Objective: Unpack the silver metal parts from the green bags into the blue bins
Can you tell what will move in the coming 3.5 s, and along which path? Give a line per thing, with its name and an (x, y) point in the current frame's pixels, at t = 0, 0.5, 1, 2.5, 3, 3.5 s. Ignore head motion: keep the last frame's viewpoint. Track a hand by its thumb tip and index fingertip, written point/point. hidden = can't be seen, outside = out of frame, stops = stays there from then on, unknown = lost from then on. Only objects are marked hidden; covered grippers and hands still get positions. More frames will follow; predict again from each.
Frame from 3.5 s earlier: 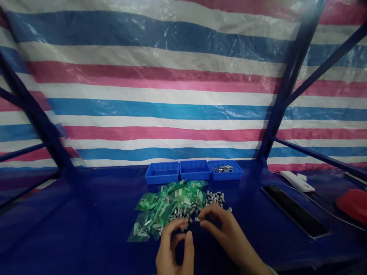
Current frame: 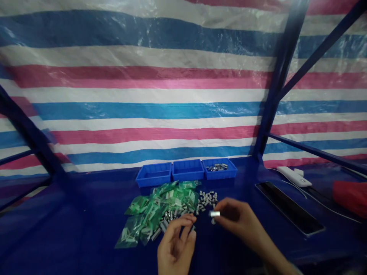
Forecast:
silver metal sleeve: hidden hidden hidden (222, 230) (225, 174) hidden
left hand: (196, 232)/(192, 227) (159, 231)/(157, 225) (153, 240)/(156, 234) (221, 236)/(220, 233) (192, 237)/(197, 233) (161, 240)/(159, 228)
right hand: (212, 215)/(214, 213) (205, 209)/(200, 205) (172, 246)/(164, 241) (225, 239)/(223, 225) (224, 175)/(224, 174) (193, 249)/(188, 246)

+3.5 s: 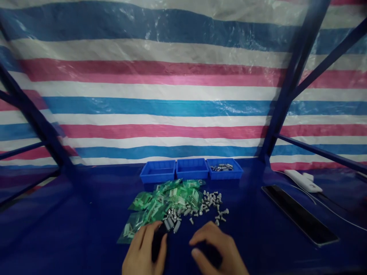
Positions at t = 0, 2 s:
left hand: (164, 237)/(162, 225) (214, 231)/(211, 242)
right hand: (197, 248)/(191, 245) (223, 242)/(222, 229)

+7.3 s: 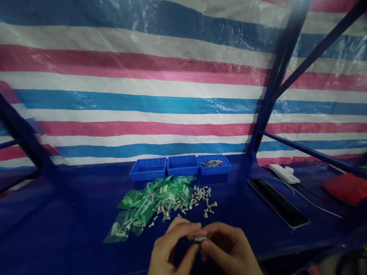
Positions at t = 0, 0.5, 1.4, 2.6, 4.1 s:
pile of green plastic bags: (153, 202) (153, 202) (150, 204) (143, 208) (138, 209)
left hand: (189, 234)/(194, 223) (133, 136)/(138, 133) (164, 205)/(172, 185) (163, 196)/(171, 196) (151, 180)/(164, 173)
right hand: (200, 239)/(199, 239) (208, 164)/(206, 163) (182, 207)/(176, 181) (190, 194)/(182, 195) (179, 189)/(179, 191)

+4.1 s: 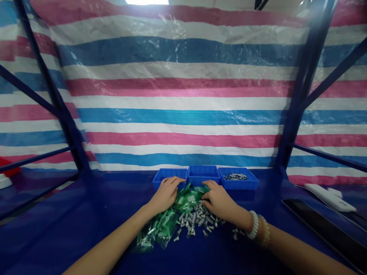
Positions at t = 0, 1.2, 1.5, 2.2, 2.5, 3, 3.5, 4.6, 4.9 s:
silver metal sleeve: hidden (235, 175) (231, 187) hidden hidden hidden hidden hidden hidden
silver metal sleeve: hidden hidden hidden hidden hidden hidden (208, 196) (223, 179) hidden
pile of green plastic bags: (171, 212) (178, 203) stops
left hand: (174, 188)/(187, 182) (189, 180)/(194, 176) (204, 183)/(206, 180) (215, 208)/(219, 208) (207, 197)/(212, 199) (201, 197)/(206, 202) (203, 198)/(206, 199) stops
right hand: (203, 201)/(203, 203) (234, 177)/(238, 178) (229, 190)/(232, 188) (217, 206)/(215, 213) (233, 172)/(233, 169) (211, 212)/(208, 208) (211, 200)/(213, 198) (223, 181)/(223, 179) (222, 190)/(220, 191)

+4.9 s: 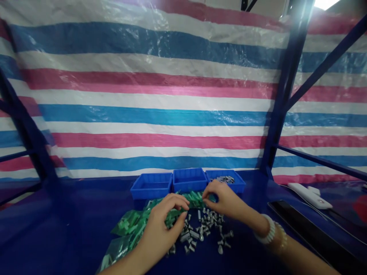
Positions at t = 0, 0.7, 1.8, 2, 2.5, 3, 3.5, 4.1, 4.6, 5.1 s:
silver metal sleeve: hidden (194, 205) (205, 189) hidden hidden hidden hidden hidden hidden hidden
left hand: (184, 210)/(187, 213) (186, 209)/(186, 204) (187, 219)/(189, 213) (178, 214)/(185, 201) (160, 195)/(170, 179) (158, 190)/(167, 177) (178, 233)/(179, 229) (184, 229)/(183, 216) (183, 228)/(184, 223) (181, 227)/(186, 226)
right hand: (207, 197)/(205, 198) (193, 211)/(197, 208) (205, 190)/(206, 187) (223, 173)/(223, 168) (204, 184)/(195, 182) (201, 188)/(194, 184) (194, 205)/(190, 207) (185, 224)/(187, 221) (186, 218)/(185, 233) (212, 176)/(215, 172)

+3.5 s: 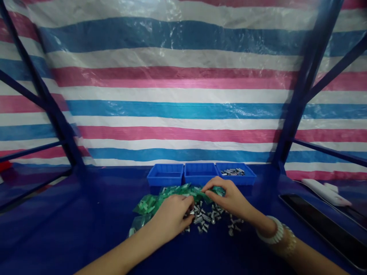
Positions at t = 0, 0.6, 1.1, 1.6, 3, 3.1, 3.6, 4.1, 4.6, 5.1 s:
left hand: (191, 215)/(192, 211) (199, 210)/(197, 199) (197, 209)/(198, 205) (195, 210)/(199, 209) (194, 205)/(199, 204) (193, 205)/(198, 205) (199, 203)/(195, 204) (196, 209)/(199, 207) (188, 197)/(188, 198) (187, 198)/(188, 200)
right hand: (206, 191)/(203, 193) (200, 206)/(200, 204) (201, 200)/(199, 213) (223, 167)/(226, 163) (207, 184)/(209, 200) (202, 191)/(202, 210) (199, 213)/(201, 209) (198, 211)/(200, 207) (225, 168)/(226, 165) (208, 218)/(213, 219)

